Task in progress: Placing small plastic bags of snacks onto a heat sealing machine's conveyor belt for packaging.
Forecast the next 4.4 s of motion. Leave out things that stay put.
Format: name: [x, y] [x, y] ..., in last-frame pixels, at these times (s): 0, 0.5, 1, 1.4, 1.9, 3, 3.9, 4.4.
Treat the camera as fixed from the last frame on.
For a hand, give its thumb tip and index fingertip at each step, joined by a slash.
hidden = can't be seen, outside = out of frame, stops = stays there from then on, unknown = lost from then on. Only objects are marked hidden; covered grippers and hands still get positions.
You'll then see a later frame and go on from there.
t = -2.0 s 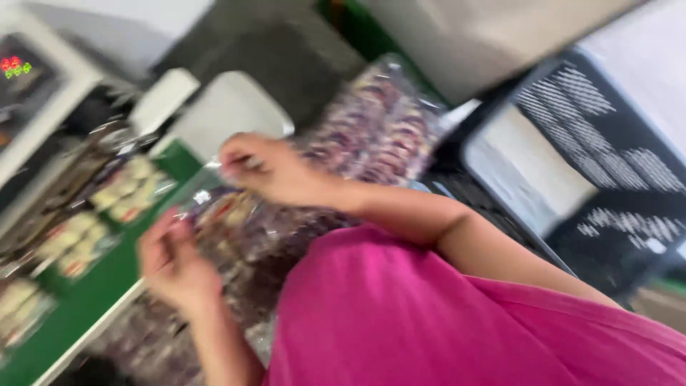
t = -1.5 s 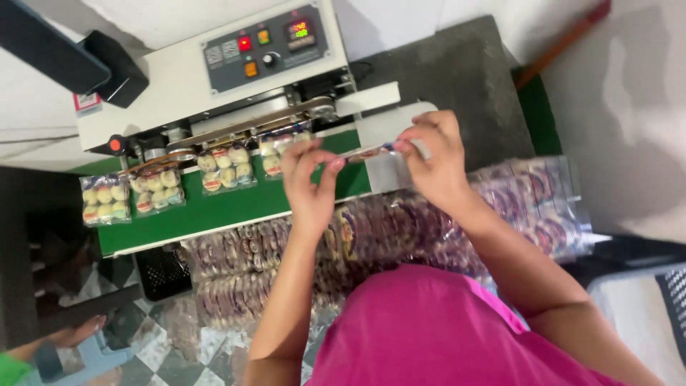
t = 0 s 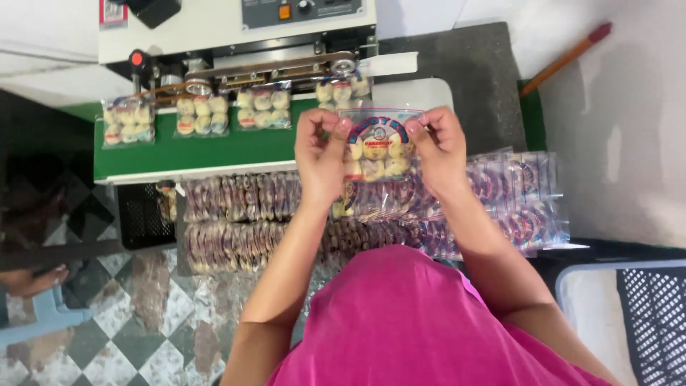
clear bag of round snacks: [378, 146] [387, 120] [392, 84] [371, 85] [266, 80] stops
clear bag of round snacks: [348, 196] [348, 196] [348, 196] [344, 192] [357, 178] [396, 100] [372, 84] [287, 88]
left hand: [342, 115]/[331, 117] [362, 121]/[359, 118] [361, 84]/[352, 80] [351, 164]/[359, 154] [351, 152]/[349, 151] [374, 81]/[362, 85] [364, 168]/[365, 155] [359, 160]/[357, 157]
right hand: [411, 122]/[420, 124] [409, 108]/[407, 102] [419, 58]/[419, 64] [398, 59]/[407, 64] [405, 201]/[372, 163] [431, 64]/[431, 70] [401, 51]/[406, 60] [428, 132]/[421, 131]

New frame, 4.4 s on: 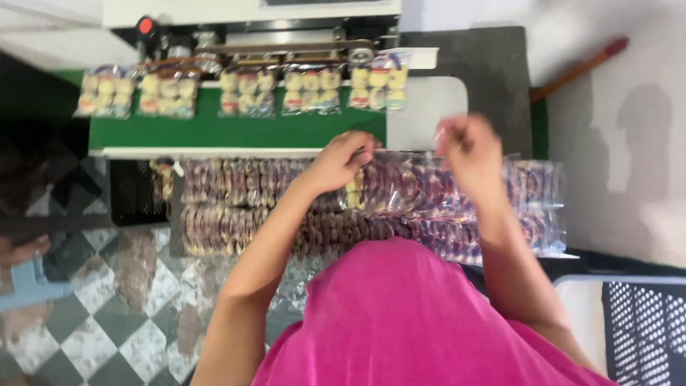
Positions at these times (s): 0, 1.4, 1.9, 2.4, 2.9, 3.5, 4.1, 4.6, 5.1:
clear bag of round snacks: [357, 184] [414, 74] [399, 72] [312, 84] stops
clear bag of round snacks: hidden [365, 180] [364, 186] [373, 187] [390, 137] [395, 102] [397, 85] [387, 85] [322, 79]
clear bag of round snacks: hidden hidden hidden hidden [374, 188] [374, 188] [374, 180] [372, 183] [413, 170]
left hand: [373, 157]/[371, 153] [371, 83]/[374, 78] [383, 155]/[388, 146] [380, 160]/[382, 162] [344, 107]/[359, 100] [371, 97]/[369, 95] [383, 154]/[392, 144] [388, 162]/[384, 158] [387, 134]/[382, 133]
right hand: [447, 135]/[440, 132] [442, 55]/[439, 62] [425, 52]/[425, 58] [428, 78]/[431, 77] [426, 108]/[445, 116] [430, 94]/[428, 96] [428, 55]/[427, 58] [416, 52]/[426, 58] [417, 173]/[412, 148]

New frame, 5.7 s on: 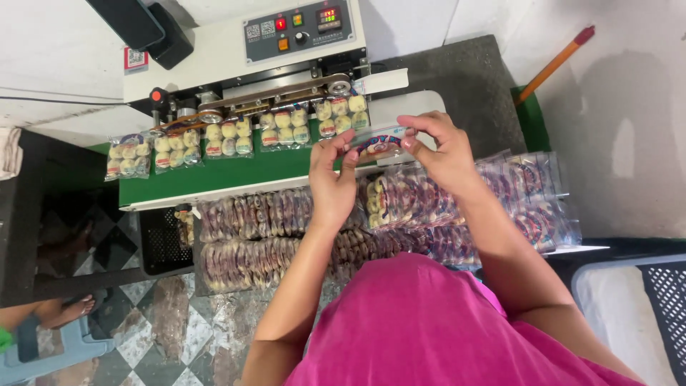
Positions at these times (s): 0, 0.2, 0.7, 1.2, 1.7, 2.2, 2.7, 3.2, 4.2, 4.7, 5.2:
clear bag of round snacks: [379, 145] [385, 146] [383, 99] [368, 98] [287, 103] stops
clear bag of round snacks: [378, 203] [378, 203] [378, 203] [375, 195] [391, 180] [397, 152] [373, 127] [381, 97] [287, 103] stops
clear bag of round snacks: hidden hidden hidden hidden hidden [387, 203] [387, 203] [387, 203] [408, 173] [399, 156] [382, 125]
left hand: [352, 152]/[350, 135] [357, 142]/[356, 139] [356, 102]/[350, 98] [391, 169]/[391, 169] [386, 167]/[391, 167] [373, 144]/[375, 136] [351, 137]/[348, 122] [351, 97]/[341, 96] [391, 150]/[386, 143] [370, 134]/[360, 144] [362, 135]/[359, 119]
right hand: [401, 141]/[404, 121] [407, 126]/[405, 124] [409, 73]/[410, 77] [388, 74]/[394, 78] [457, 143]/[398, 150] [414, 134]/[415, 133] [397, 132]/[396, 117] [406, 75]/[406, 78] [478, 151]/[416, 141] [423, 134]/[431, 134] [402, 129]/[403, 117]

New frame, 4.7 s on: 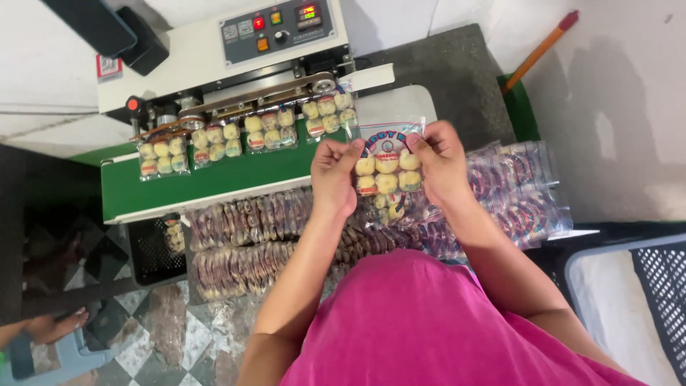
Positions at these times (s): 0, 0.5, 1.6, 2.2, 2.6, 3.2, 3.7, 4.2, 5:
clear bag of round snacks: [388, 161] [369, 132] [323, 103] stops
clear bag of round snacks: [390, 208] [390, 208] [389, 194] [409, 193] [403, 156] [357, 109] [359, 82] [322, 98] [322, 98]
clear bag of round snacks: hidden hidden hidden hidden [397, 200] [397, 200] [397, 200] [395, 198] [422, 157]
left hand: [358, 139]/[348, 150] [349, 140]/[346, 124] [405, 171]/[411, 156] [410, 169]/[410, 167] [376, 135]/[371, 135] [344, 134]/[342, 120] [337, 98]/[326, 101] [403, 169]/[415, 148] [404, 131]/[384, 135]
right hand: [412, 136]/[420, 136] [390, 132]/[390, 120] [394, 76]/[396, 81] [420, 235]/[429, 165] [419, 127]/[427, 129] [389, 125]/[391, 108] [392, 74]/[394, 79] [381, 72]/[386, 78] [458, 146]/[460, 148]

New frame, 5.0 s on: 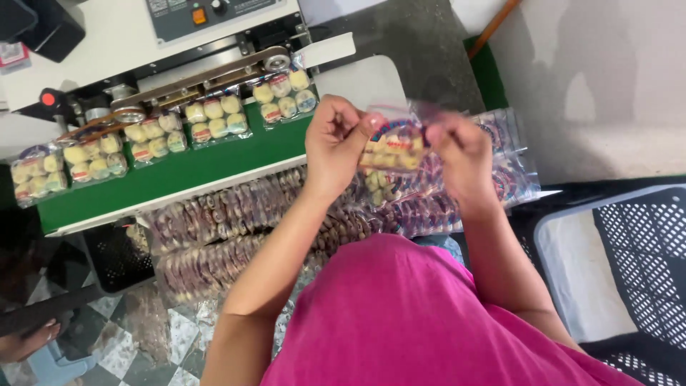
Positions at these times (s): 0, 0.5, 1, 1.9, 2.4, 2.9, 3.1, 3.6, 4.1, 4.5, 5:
clear bag of round snacks: [392, 144] [349, 110] [331, 105] [291, 78] [228, 99] stops
clear bag of round snacks: [379, 187] [379, 187] [379, 187] [374, 176] [388, 171] [370, 129] [348, 128] [328, 94] [310, 73] [288, 86] [288, 86]
left hand: [371, 117]/[350, 122] [321, 120]/[316, 101] [312, 112]/[311, 101] [368, 156]/[383, 138] [395, 156]/[389, 150] [350, 104]/[329, 109] [326, 110]/[312, 107] [305, 99]/[303, 97] [314, 114]/[319, 107] [387, 157]/[389, 134] [401, 164]/[399, 158]
right hand: [430, 128]/[433, 129] [384, 98]/[384, 77] [359, 102]/[352, 93] [324, 42]/[339, 53] [437, 157]/[437, 141] [406, 99]/[417, 98] [390, 96]/[389, 86] [357, 80]/[357, 79] [334, 43]/[339, 48] [373, 66]/[375, 68] [459, 150]/[459, 151]

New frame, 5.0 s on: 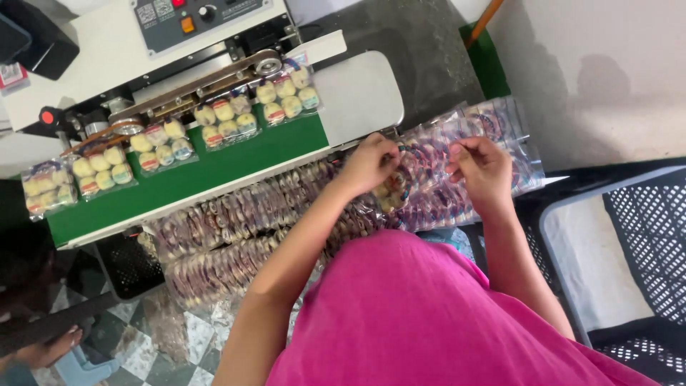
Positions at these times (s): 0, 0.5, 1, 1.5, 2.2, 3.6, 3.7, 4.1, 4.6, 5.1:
clear bag of round snacks: [392, 188] [360, 154] [326, 127] [317, 86] [212, 102] stops
clear bag of round snacks: hidden [401, 174] [401, 174] [401, 174] [401, 174] [352, 132] [344, 125] [333, 99] [294, 83] [284, 86]
left hand: [398, 162]/[397, 156] [330, 131]/[319, 139] [311, 133]/[300, 113] [297, 86]/[284, 92] [324, 159]/[335, 155] [316, 127]/[320, 116] [310, 126]/[313, 112] [305, 94]/[303, 97] [272, 127]/[272, 123] [316, 157]/[321, 157]
right hand: [456, 146]/[455, 147] [389, 124]/[398, 119] [362, 99]/[357, 100] [352, 67]/[352, 65] [349, 69]/[355, 66] [379, 115]/[372, 110] [371, 116]/[362, 105] [353, 77]/[355, 74] [308, 43]/[315, 49] [421, 151]/[436, 135]

